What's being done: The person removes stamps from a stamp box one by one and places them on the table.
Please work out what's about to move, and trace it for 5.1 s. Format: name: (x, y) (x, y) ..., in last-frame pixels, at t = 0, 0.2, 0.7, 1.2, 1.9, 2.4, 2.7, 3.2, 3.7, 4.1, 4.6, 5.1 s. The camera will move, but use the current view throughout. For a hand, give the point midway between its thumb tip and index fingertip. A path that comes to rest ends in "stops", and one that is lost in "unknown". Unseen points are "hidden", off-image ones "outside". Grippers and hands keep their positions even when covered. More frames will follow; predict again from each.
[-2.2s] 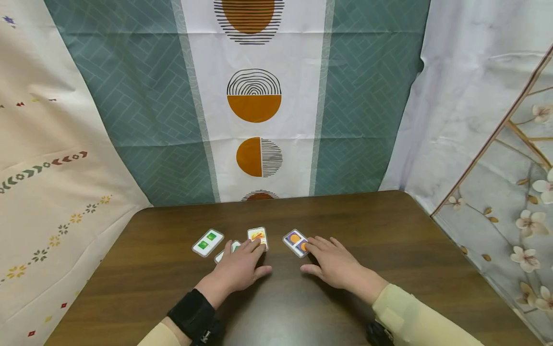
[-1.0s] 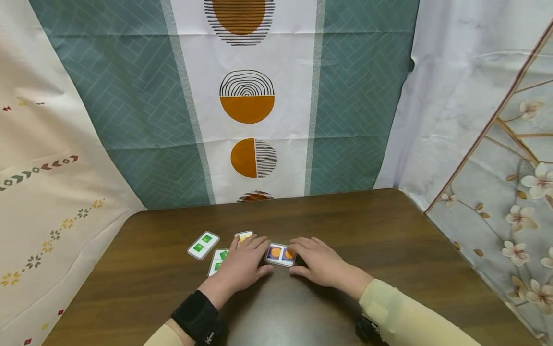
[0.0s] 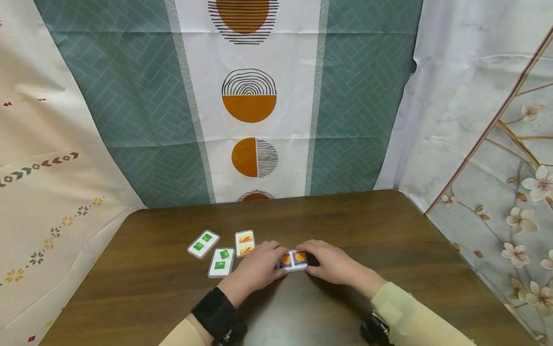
clear plastic lid: (293, 259) (294, 259) (297, 260) (299, 259) (298, 256) (288, 243) (287, 237) stops
left hand: (285, 264) (286, 265) (289, 266) (291, 265) (291, 260) (281, 248) (280, 242) (279, 239) (278, 240) (281, 243) (288, 260) (288, 265)

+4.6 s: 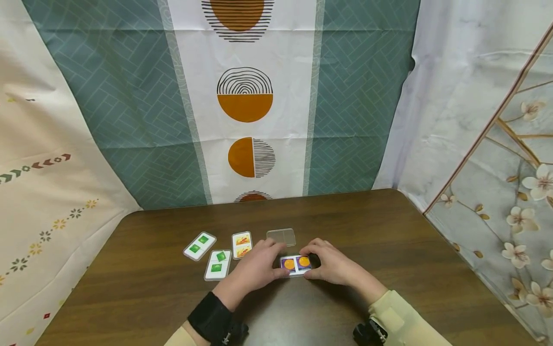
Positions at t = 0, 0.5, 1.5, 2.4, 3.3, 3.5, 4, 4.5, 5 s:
purple stamp with orange circle: (303, 261) (303, 261) (303, 263) (306, 257) (326, 233) (330, 230) stops

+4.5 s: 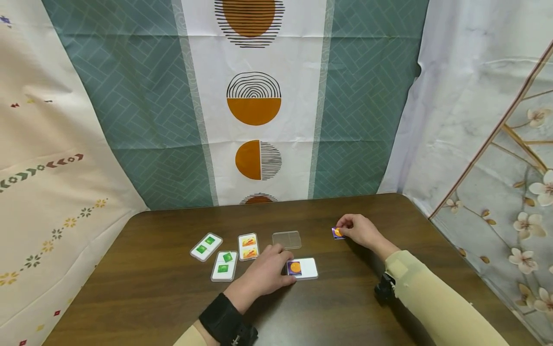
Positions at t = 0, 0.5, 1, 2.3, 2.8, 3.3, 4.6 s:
right hand: (336, 231) (336, 231) (337, 231) (332, 231) (311, 245) (299, 258) (295, 265)

